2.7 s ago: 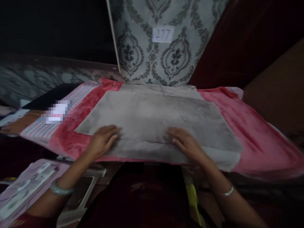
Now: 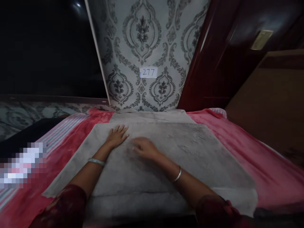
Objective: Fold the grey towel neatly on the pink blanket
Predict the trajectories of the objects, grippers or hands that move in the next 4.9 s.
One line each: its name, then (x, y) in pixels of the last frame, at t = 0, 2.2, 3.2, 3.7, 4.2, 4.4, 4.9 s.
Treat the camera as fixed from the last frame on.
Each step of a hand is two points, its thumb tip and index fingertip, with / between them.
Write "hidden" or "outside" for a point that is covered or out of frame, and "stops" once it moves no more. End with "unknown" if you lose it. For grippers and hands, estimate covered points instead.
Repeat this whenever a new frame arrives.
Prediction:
grey towel with striped border: (150, 152) (163, 158) hidden (174, 154) (163, 150) (163, 149) (166, 150)
left hand: (127, 134)/(127, 127) (76, 168)/(74, 169) unknown
right hand: (131, 149)/(127, 144) (191, 167)/(190, 151) (183, 164)/(179, 156) (171, 147)/(168, 146) (158, 144)/(160, 134) (163, 145)/(162, 133) (169, 144)/(169, 133)

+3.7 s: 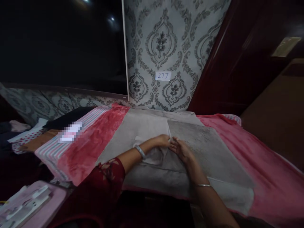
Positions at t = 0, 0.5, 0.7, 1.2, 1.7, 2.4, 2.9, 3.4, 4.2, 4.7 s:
grey towel with striped border: (176, 144) (167, 142) (167, 140) (170, 142) (172, 142) (176, 142) (175, 141) (175, 141) (172, 143) (172, 143)
right hand: (174, 138)/(172, 138) (164, 136)/(167, 128) (168, 136)/(168, 127) (173, 137)/(175, 128) (178, 142)/(181, 133) (183, 153)/(183, 151) (182, 155)/(183, 158) (181, 151)/(180, 145) (164, 125)/(166, 121) (165, 124)/(169, 121)

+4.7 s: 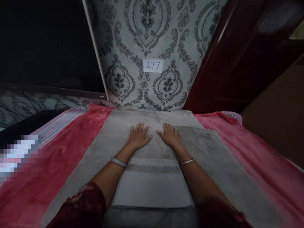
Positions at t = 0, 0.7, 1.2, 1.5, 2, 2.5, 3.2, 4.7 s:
grey towel with striped border: (169, 158) (167, 156) (170, 156) (166, 158) (165, 160) (120, 167) (122, 164) (123, 167)
left hand: (151, 136)/(149, 127) (135, 142)/(134, 137) (136, 165)/(138, 145) (137, 173)/(135, 149) (127, 187)/(129, 153) (56, 191)/(67, 171) (112, 213)/(117, 187) (111, 149)/(117, 139)
right hand: (158, 131)/(163, 124) (159, 131)/(163, 125) (155, 133)/(148, 119) (156, 131)/(153, 127) (162, 113)/(164, 111) (115, 131)/(115, 126) (131, 127)/(136, 125) (109, 151)/(118, 136)

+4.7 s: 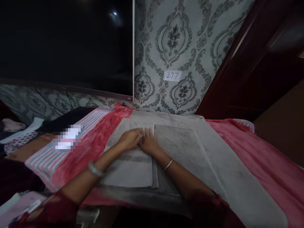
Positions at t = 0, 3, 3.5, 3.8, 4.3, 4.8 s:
grey towel with striped border: (150, 152) (143, 147) (139, 151) (138, 151) (141, 151) (140, 151)
left hand: (141, 137)/(143, 131) (138, 122)/(139, 120) unknown
right hand: (136, 140)/(141, 130) (130, 155)/(124, 148) (117, 178)/(117, 167) (114, 179)/(110, 169) (155, 154)/(161, 142) (156, 155)/(159, 143)

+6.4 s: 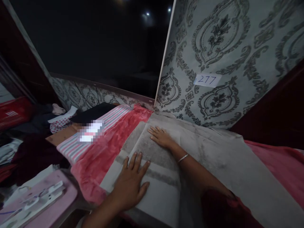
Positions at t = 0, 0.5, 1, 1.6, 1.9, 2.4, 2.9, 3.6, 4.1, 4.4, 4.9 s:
left hand: (146, 184)/(150, 164) (145, 182)/(151, 163) (166, 201)/(174, 181) (175, 224)/(188, 197) (176, 227)/(183, 199) (147, 191)/(152, 169) (146, 188)/(151, 167) (148, 188)/(151, 168) (127, 184)/(133, 169) (121, 179)/(126, 169) (117, 183)/(115, 180)
right hand: (150, 138)/(147, 131) (153, 127)/(151, 124) (163, 152)/(157, 143) (170, 133)/(166, 129) (168, 133)/(166, 127) (143, 134)/(142, 127) (149, 123)/(148, 121) (153, 138)/(152, 131) (131, 185)/(130, 163) (131, 183)/(133, 162) (130, 205)/(128, 180)

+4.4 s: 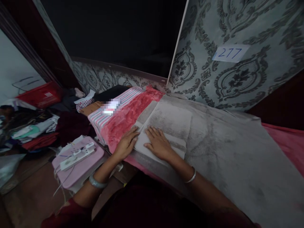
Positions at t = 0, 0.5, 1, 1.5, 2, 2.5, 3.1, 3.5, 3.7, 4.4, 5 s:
left hand: (137, 138)/(140, 133) (134, 140)/(132, 139) (134, 131)/(137, 128) (163, 128)/(170, 121) (169, 110)/(172, 106) (183, 127)/(190, 123) (187, 113)/(189, 107) (166, 124)/(171, 115) (164, 126)/(169, 117) (149, 145)/(152, 132) (137, 140)/(132, 126)
right hand: (144, 142)/(145, 130) (143, 155)/(141, 140) (144, 148)/(140, 141) (144, 150)/(141, 136) (144, 147)/(141, 134) (155, 157)/(154, 140) (156, 157)/(153, 140) (155, 159)/(152, 142) (155, 159)/(152, 142) (154, 121)/(152, 114) (165, 108)/(166, 105)

